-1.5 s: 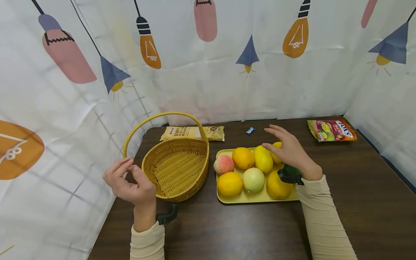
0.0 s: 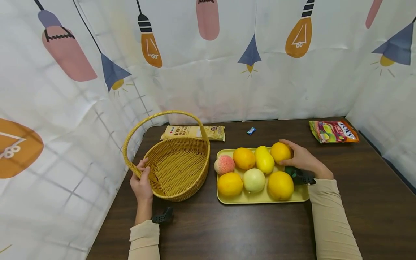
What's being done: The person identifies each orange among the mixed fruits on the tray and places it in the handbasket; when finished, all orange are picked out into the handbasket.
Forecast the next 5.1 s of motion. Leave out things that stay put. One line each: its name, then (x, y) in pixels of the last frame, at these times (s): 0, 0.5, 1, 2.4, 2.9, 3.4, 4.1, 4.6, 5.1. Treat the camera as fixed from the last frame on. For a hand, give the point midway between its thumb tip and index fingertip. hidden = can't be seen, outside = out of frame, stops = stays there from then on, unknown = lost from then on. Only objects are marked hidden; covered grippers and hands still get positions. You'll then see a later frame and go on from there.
orange: (281, 153) (283, 153) (290, 141) (236, 149) (206, 165) (187, 169) (173, 167) (168, 172) (170, 176)
right hand: (275, 152) (277, 151) (285, 138) (229, 147) (197, 165) (177, 168) (162, 166) (158, 172) (159, 176)

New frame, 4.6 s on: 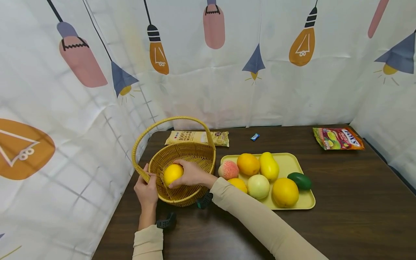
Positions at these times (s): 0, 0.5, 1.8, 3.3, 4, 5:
right hand: (163, 175) (164, 180) (163, 179) (192, 175) (220, 180) (227, 189)

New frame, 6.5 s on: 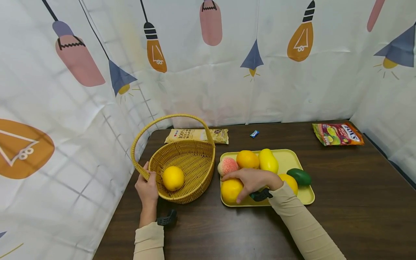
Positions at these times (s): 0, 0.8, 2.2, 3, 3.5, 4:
orange: (233, 191) (228, 178) (210, 169) (201, 163) (193, 162) (187, 160)
right hand: (223, 193) (218, 178) (201, 168) (192, 163) (184, 161) (179, 159)

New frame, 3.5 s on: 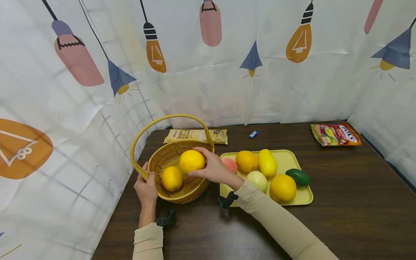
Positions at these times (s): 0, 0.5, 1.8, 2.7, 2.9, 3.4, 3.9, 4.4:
orange: (192, 162) (187, 160) (183, 156) (183, 161) (183, 161) (181, 161) stops
right hand: (184, 162) (178, 160) (174, 155) stops

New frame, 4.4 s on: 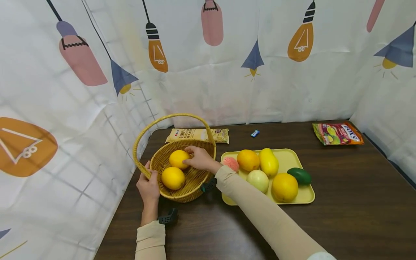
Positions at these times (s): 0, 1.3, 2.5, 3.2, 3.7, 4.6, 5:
right hand: (176, 156) (187, 159) (224, 151) (243, 147) (243, 150) (240, 158) (241, 159)

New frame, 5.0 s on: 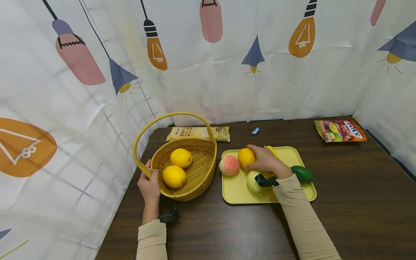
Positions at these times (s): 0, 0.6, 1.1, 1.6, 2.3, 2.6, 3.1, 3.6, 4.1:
orange: (247, 158) (248, 155) (248, 152) (248, 148) (246, 142) (237, 146) (227, 149) (217, 155) (207, 162)
right hand: (241, 157) (241, 154) (242, 151) (242, 147) (239, 140) (231, 143) (220, 146) (209, 153) (198, 161)

